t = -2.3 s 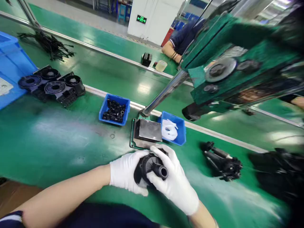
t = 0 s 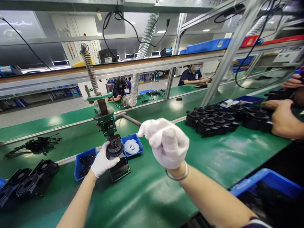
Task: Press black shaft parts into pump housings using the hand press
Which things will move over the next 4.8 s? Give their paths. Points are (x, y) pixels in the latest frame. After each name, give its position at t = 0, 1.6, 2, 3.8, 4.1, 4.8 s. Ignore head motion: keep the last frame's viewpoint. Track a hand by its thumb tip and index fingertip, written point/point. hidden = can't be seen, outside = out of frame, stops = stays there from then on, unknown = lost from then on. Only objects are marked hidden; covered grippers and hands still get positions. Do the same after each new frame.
black pump housing assembly with spouted cover: (114, 149) hidden (165, 176) (205, 131) (213, 131) (209, 127)
press lever with red ball knob: (138, 124) hidden (113, 83) stops
right hand: (167, 119)/(152, 139) (186, 165)/(179, 163) (169, 183)/(164, 163) (200, 131)/(211, 128) (208, 129)/(216, 127) (164, 138)/(166, 136)

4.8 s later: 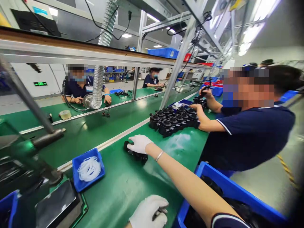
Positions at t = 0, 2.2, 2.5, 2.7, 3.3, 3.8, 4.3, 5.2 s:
black impeller rotor shaft: (134, 149) (111, 144) (114, 161) (101, 178) (102, 176) outside outside outside
left hand: (161, 221)/(169, 207) (56, 148)/(60, 146) (56, 199)/(53, 179) (63, 213)/(66, 180) (65, 217)/(58, 186) outside outside outside
right hand: (128, 145)/(131, 141) (106, 146)/(109, 148) (104, 164)/(102, 163) (92, 183)/(90, 181) (93, 181)/(92, 181) outside outside outside

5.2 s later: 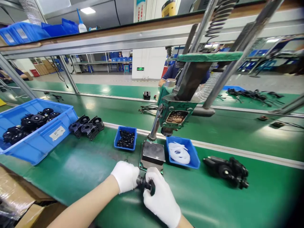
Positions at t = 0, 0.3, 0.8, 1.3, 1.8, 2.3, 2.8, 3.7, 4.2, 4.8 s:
black impeller rotor shaft: (144, 184) (148, 177) (146, 179) (153, 174) (168, 171) (181, 169) (182, 168) (164, 173) (165, 174) (165, 176)
small black bushing cap: hidden hidden hidden (132, 152) (153, 173) (156, 175) (159, 176) (151, 162) (151, 164) (151, 166)
left hand: (135, 174)/(132, 176) (119, 136)/(117, 135) (128, 137)/(126, 135) (131, 152)/(131, 148) (154, 173)/(151, 169) (187, 204)/(171, 193) (159, 174)/(158, 174) (151, 161)/(150, 155) (153, 172)/(148, 149) (153, 169)/(148, 152)
right hand: (152, 190)/(151, 185) (157, 184)/(156, 178) (155, 187)/(154, 179) (159, 181)/(162, 176) (171, 177)/(179, 175) (185, 180)/(193, 176) (185, 177)/(195, 175) (169, 183)/(175, 179) stops

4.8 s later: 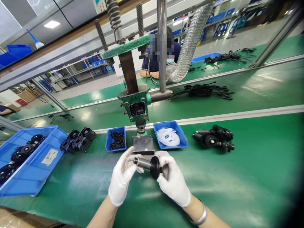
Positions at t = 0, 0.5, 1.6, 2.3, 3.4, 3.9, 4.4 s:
black impeller rotor shaft: (150, 166) (148, 167) (148, 165) (149, 164) (146, 189) (153, 199) (151, 186)
small black bushing cap: (136, 161) (137, 163) (137, 159) (138, 160) (130, 185) hidden hidden
dark pump housing body: hidden hidden (94, 168) (104, 173) (120, 189) (134, 196) (147, 189)
left hand: (136, 164)/(133, 148) (136, 178)/(134, 152) (98, 173)/(84, 159) (107, 177)/(102, 162) (108, 177)/(115, 171) (130, 196)/(132, 185) unknown
right hand: (156, 169)/(160, 167) (154, 170)/(157, 167) (156, 166)/(157, 160) (156, 167)/(159, 162) (155, 196)/(161, 187) (157, 208)/(155, 197) (152, 195)/(144, 171)

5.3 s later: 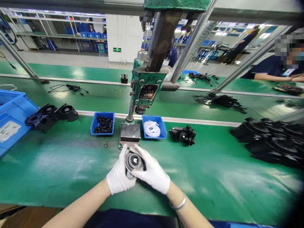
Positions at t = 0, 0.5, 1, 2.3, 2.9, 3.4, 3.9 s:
black impeller rotor shaft: (135, 161) (136, 160) (135, 161) (136, 159) (136, 163) (137, 157) (141, 158)
dark pump housing body: (133, 165) (136, 165) (135, 166) (135, 166) (136, 168) (137, 162) (140, 162)
left hand: (136, 176)/(124, 145) (134, 175)/(126, 145) (133, 176)/(128, 146) (131, 162)/(132, 161) (128, 169)/(129, 171) (138, 177)/(131, 141) (144, 173)/(133, 141)
right hand: (133, 173)/(133, 146) (155, 161)/(147, 157) (177, 154)/(162, 159) (142, 160)/(138, 160) (137, 183)/(142, 170) (151, 168)/(152, 160) (167, 156)/(157, 148)

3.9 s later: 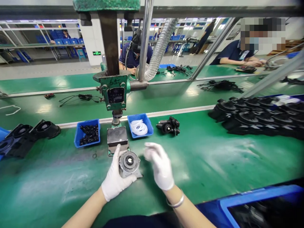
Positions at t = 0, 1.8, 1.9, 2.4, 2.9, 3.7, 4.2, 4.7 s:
dark pump housing body: (130, 165) (125, 166) (125, 166) (125, 165) (126, 165) (119, 170) (122, 174) (122, 176)
black pump cover with spout: hidden hidden (158, 177) (145, 158) (147, 160) (124, 160) (130, 163) (127, 165)
left hand: (135, 176)/(120, 145) (129, 175)/(112, 147) (129, 176)/(112, 147) (128, 181)/(115, 147) (128, 186)/(119, 147) (126, 188)/(122, 149) (128, 191)/(128, 157) (129, 190)/(129, 159)

